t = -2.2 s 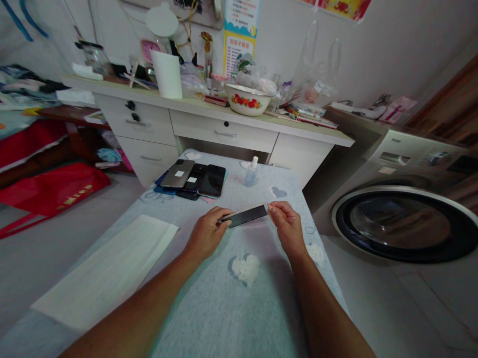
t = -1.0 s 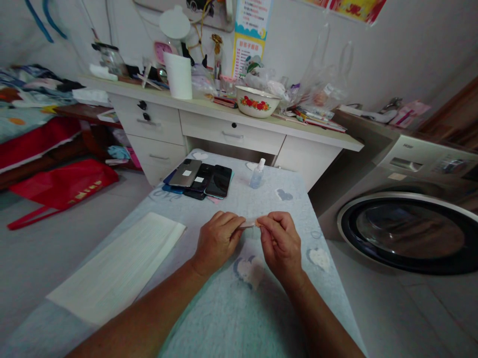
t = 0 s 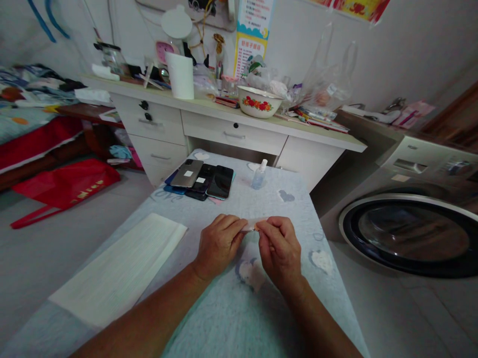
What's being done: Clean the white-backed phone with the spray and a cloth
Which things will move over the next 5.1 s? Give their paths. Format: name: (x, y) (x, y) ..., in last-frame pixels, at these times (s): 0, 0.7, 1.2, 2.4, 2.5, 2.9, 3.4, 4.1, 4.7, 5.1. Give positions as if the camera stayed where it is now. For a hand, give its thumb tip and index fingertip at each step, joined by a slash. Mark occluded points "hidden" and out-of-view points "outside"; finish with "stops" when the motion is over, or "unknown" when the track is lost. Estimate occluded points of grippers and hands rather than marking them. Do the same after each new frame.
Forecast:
small white wipe: (255, 227) (252, 230) (258, 225) (246, 231) (248, 230) (267, 219) hidden hidden hidden hidden
right hand: (265, 234)/(256, 225) (266, 234)/(256, 226) (267, 231)/(259, 223) (258, 239)/(248, 230) (261, 236)/(252, 228) (273, 223)/(267, 219) (270, 220)/(266, 218) (264, 223)/(260, 222) (260, 223)/(255, 221) (259, 225)/(255, 224)

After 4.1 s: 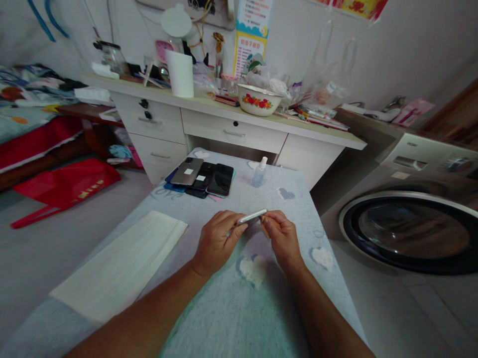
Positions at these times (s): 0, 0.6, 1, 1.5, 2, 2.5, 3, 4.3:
left hand: (245, 227)/(250, 221) (242, 222)/(245, 220) (241, 221)/(244, 220) (241, 219)/(243, 219) (241, 220)/(242, 221) (240, 219)/(240, 222) (239, 217)/(238, 222) (238, 217)/(236, 223)

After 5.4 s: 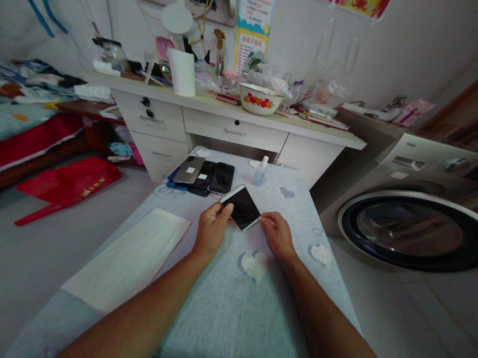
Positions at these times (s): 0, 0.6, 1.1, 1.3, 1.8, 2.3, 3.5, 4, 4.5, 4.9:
white-backed phone: (240, 208) (239, 209) (243, 217) (243, 217) (242, 219) (243, 218) (244, 218) (244, 218) (248, 220) (246, 222)
left hand: (233, 206)/(234, 207) (234, 209)/(223, 196) (235, 220)/(234, 209) (234, 220)/(232, 213) (231, 216)/(231, 213) (229, 214)/(233, 214) (227, 210)/(232, 214) (234, 216)/(235, 214) (237, 221)/(239, 218) (237, 227)/(245, 221)
right hand: (263, 219)/(260, 218) (262, 219)/(260, 220) (268, 217)/(266, 216) (269, 217)/(266, 216) (269, 216)/(267, 215) (268, 216)/(266, 217) (266, 220)/(264, 221) (271, 216)/(267, 216) (274, 214)/(268, 211) (262, 219)/(256, 215)

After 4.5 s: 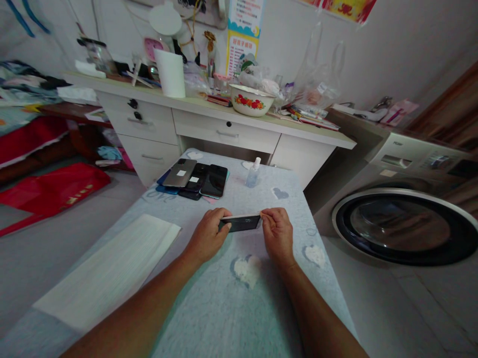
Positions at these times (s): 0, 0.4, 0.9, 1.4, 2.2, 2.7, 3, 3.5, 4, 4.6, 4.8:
white-backed phone: (240, 223) (238, 226) (240, 225) (236, 229) (242, 228) (233, 229) (233, 231) (245, 227) (243, 228) (234, 230) (243, 228)
left hand: (228, 225)/(231, 222) (229, 231)/(237, 225) (226, 233)/(233, 227) (233, 235)/(240, 234) (234, 235)/(242, 230) (234, 235)/(240, 235) (235, 235)/(240, 234) (234, 235)/(242, 229) (235, 236)/(242, 232) (234, 235)/(239, 235) (235, 235)/(241, 230)
right hand: (266, 216)/(260, 214) (254, 222)/(248, 218) (263, 218)/(257, 214) (246, 228)/(239, 224) (258, 223)/(252, 221) (239, 234)/(230, 231) (243, 232)/(235, 229) (266, 219)/(259, 216) (257, 224)/(249, 222) (243, 232)/(235, 229) (257, 224)/(250, 221)

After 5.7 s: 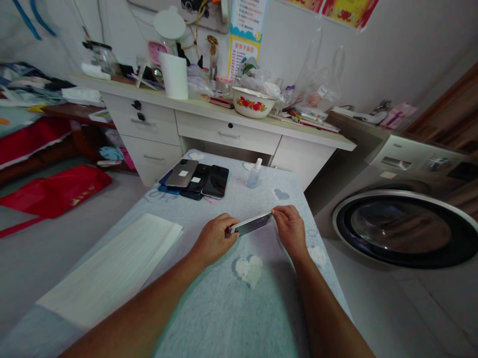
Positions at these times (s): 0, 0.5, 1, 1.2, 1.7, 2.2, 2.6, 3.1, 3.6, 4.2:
white-backed phone: (250, 224) (250, 224) (251, 224) (249, 225) (238, 229) (236, 229) (248, 226) (245, 228) (241, 231) (237, 233)
left hand: (236, 235)/(243, 231) (240, 232)/(243, 227) (240, 232)/(244, 225) (241, 232)/(245, 225) (240, 232)/(245, 227) (239, 233)/(245, 228) (240, 232)/(246, 226) (234, 235)/(232, 234) stops
right hand: (277, 212)/(272, 211) (273, 214)/(271, 215) (275, 213)/(269, 211) (268, 218)/(261, 215) (249, 229)/(241, 224) (247, 229)/(239, 226) (264, 220)/(257, 217) (260, 222)/(253, 219) (251, 226)/(244, 224) (246, 228)/(239, 227)

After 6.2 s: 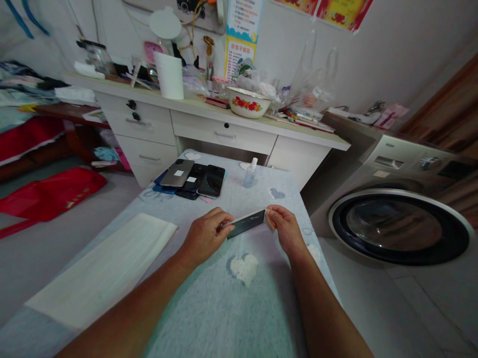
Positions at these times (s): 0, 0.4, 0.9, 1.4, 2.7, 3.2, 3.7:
white-backed phone: (245, 223) (248, 221) (239, 225) (234, 226) (235, 226) (238, 223) (233, 226)
small white wipe: (267, 211) (268, 209) (249, 220) (240, 222) (242, 223) (249, 221) (238, 224)
right hand: (269, 211)/(266, 212) (273, 211)/(268, 210) (258, 225)/(250, 219) (250, 229)/(241, 222) (252, 229)/(243, 224) (258, 227)/(250, 223) (246, 232)/(237, 229)

